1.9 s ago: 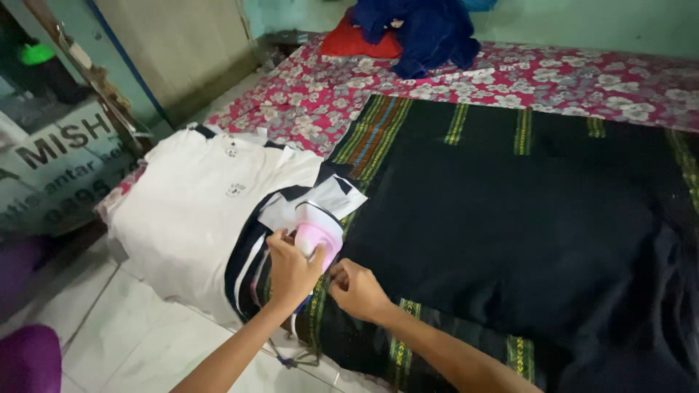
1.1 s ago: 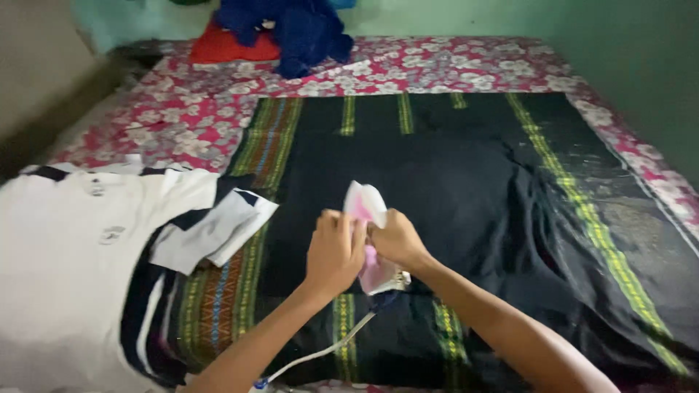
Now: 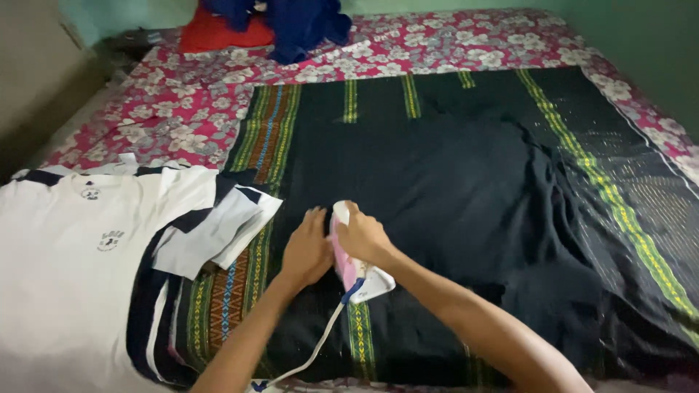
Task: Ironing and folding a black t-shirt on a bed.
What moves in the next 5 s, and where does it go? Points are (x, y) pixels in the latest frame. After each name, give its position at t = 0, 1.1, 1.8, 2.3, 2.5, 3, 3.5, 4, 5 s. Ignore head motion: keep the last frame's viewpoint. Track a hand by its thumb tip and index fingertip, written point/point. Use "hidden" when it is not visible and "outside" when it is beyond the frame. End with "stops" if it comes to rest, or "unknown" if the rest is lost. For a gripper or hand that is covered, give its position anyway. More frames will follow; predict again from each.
pink and white iron: (355, 253) (426, 258) (569, 254) (585, 269) (614, 272) (663, 286) (655, 285) (585, 295) (601, 325)
black t-shirt: (431, 202) (431, 202) (431, 202) (431, 202) (431, 202) (441, 199) (460, 201) (471, 199) (462, 205)
left hand: (331, 241)/(322, 215) (388, 245)/(371, 216) (406, 253)/(401, 222) (569, 349)/(578, 336) (574, 359)/(566, 347) (617, 340)/(600, 324) (576, 291)/(569, 285) (600, 216)/(605, 211) (480, 260)/(471, 226)
right hand: (340, 224)/(351, 199) (423, 232)/(428, 223) (568, 219)/(578, 200) (588, 233)/(597, 212) (618, 241)/(635, 216) (673, 247)/(687, 224) (668, 246)/(677, 220) (603, 258)/(619, 234) (608, 294)/(624, 263)

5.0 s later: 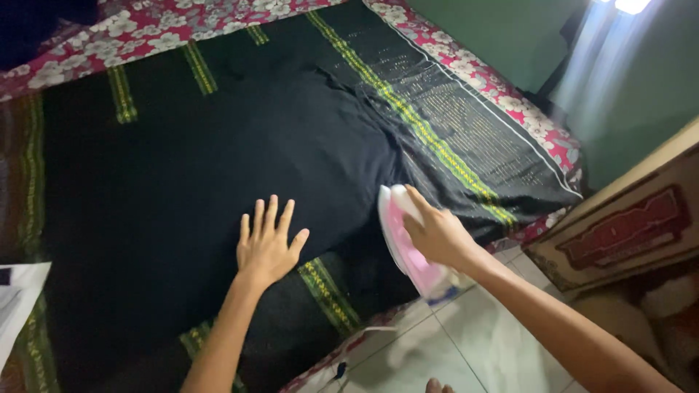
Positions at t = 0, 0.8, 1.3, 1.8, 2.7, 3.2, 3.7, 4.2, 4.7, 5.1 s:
pink and white iron: (415, 242) (407, 286) (467, 245) (474, 202) (431, 184) (306, 194) (261, 215) (399, 150) (195, 213) (315, 146)
black t-shirt: (240, 196) (240, 196) (240, 196) (254, 190) (238, 195) (257, 183) stops
left hand: (306, 231)/(288, 199) (303, 234)/(286, 205) (373, 243)/(367, 224) (454, 264)/(441, 258) (426, 239)/(418, 240) (210, 245)/(193, 238) (123, 284)/(68, 272) (131, 301)/(70, 291) (139, 214)/(115, 203) (130, 221)/(97, 213)
right hand: (405, 220)/(409, 185) (395, 265)/(393, 228) (466, 219)/(479, 193) (470, 171)/(478, 143) (421, 155)/(428, 120) (277, 164)/(282, 131) (244, 199)/(253, 193) (380, 123)/(385, 111) (168, 190)/(177, 159) (303, 118)/(306, 111)

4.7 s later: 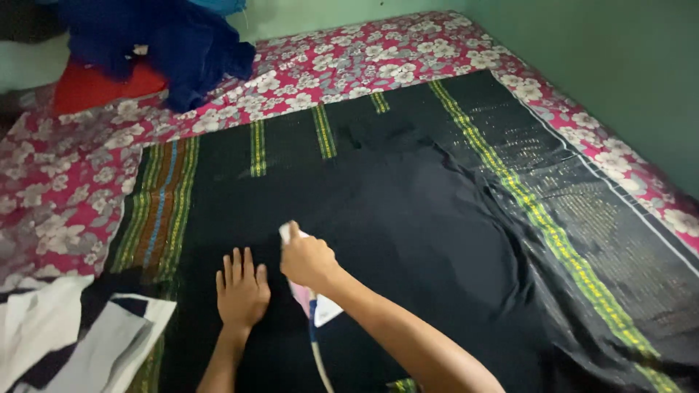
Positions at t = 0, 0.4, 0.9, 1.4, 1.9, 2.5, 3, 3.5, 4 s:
pink and white iron: (308, 276) (432, 225) (469, 212) (255, 246) (432, 193) (299, 189) (312, 186) (428, 168) (433, 171)
left hand: (261, 265)/(244, 249) (253, 270)/(229, 255) (240, 261)/(219, 243) (225, 233)/(211, 217) (216, 242)/(203, 228) (242, 195)/(225, 179) (233, 198)/(219, 185) (234, 203)/(207, 190) (247, 196)/(214, 183)
right hand: (291, 251)/(302, 221) (425, 196)/(428, 187) (413, 194)/(413, 180) (232, 215)/(244, 190) (430, 175)/(425, 161) (283, 160)/(297, 176) (295, 157)/(306, 147) (420, 138)/(432, 128) (431, 140)/(441, 135)

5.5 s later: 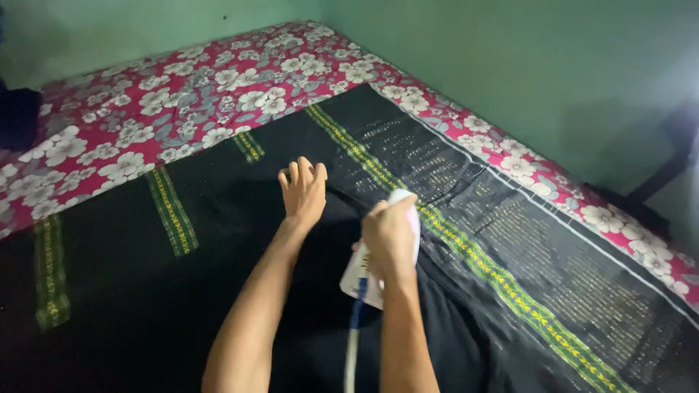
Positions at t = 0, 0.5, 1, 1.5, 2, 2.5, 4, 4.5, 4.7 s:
pink and white iron: (381, 251) (339, 267) (329, 252) (344, 238) (305, 246) (287, 278) (377, 356) outside (445, 358)
black t-shirt: (295, 311) (275, 316) (258, 317) (253, 314) (275, 370) stops
left hand: (317, 178)/(318, 176) (289, 185)/(277, 166) (225, 164)/(208, 169) (236, 194)/(215, 195) (204, 184)/(174, 182) outside outside outside outside
right hand: (381, 195)/(375, 209) (344, 209)/(350, 208) (322, 206)/(338, 191) (344, 188)/(369, 178) (303, 196)/(321, 190) (249, 243)/(257, 228) (356, 319)/(358, 277) (366, 387)/(354, 353) (420, 317)/(426, 279)

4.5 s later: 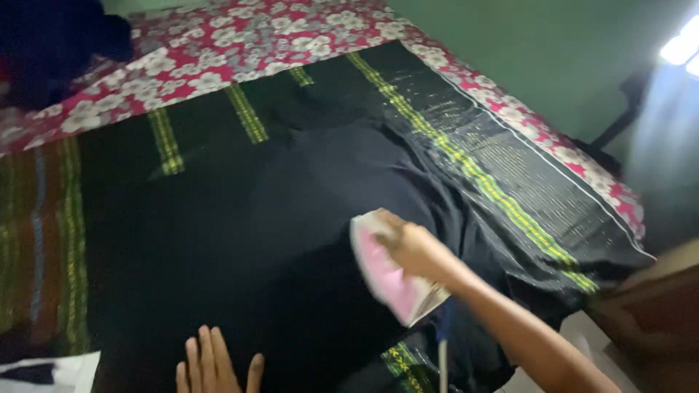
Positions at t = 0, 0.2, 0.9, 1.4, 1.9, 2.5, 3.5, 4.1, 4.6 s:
pink and white iron: (393, 267) (438, 237) (553, 180) (557, 181) (539, 184) (529, 197) stops
black t-shirt: (300, 257) (300, 257) (300, 257) (300, 257) (300, 257) (314, 224) (318, 237) (302, 221) (296, 236)
right hand: (380, 244)/(372, 227) (425, 205)/(432, 185) (564, 181)/(590, 165) (556, 196)/(597, 183) (523, 206)/(578, 185) (483, 299)/(486, 286) (476, 308)/(479, 273) (426, 204)/(421, 182) (409, 172)/(416, 162)

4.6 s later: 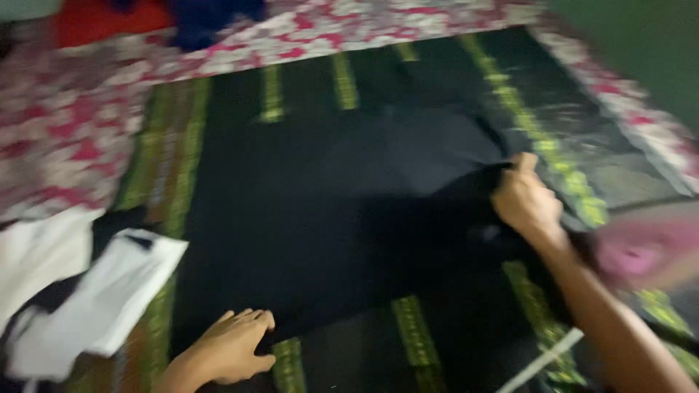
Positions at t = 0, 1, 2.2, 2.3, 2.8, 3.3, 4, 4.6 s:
black t-shirt: (366, 213) (350, 189) (344, 220) (344, 220) (344, 220) (355, 227) (355, 215) (372, 205)
left hand: (266, 356)/(263, 330) (193, 267)/(163, 249) (195, 297)/(172, 282) (196, 290)/(176, 282) (236, 280)/(195, 253) (251, 301)/(203, 268) (432, 193)/(417, 193) (573, 240)/(566, 227)
right hand: (501, 180)/(514, 171) (489, 199)/(519, 186) (378, 256)/(385, 232) (346, 260)/(351, 239) (308, 296)/(321, 242) (473, 197)/(499, 181) (498, 183)/(520, 181) (652, 243)/outside

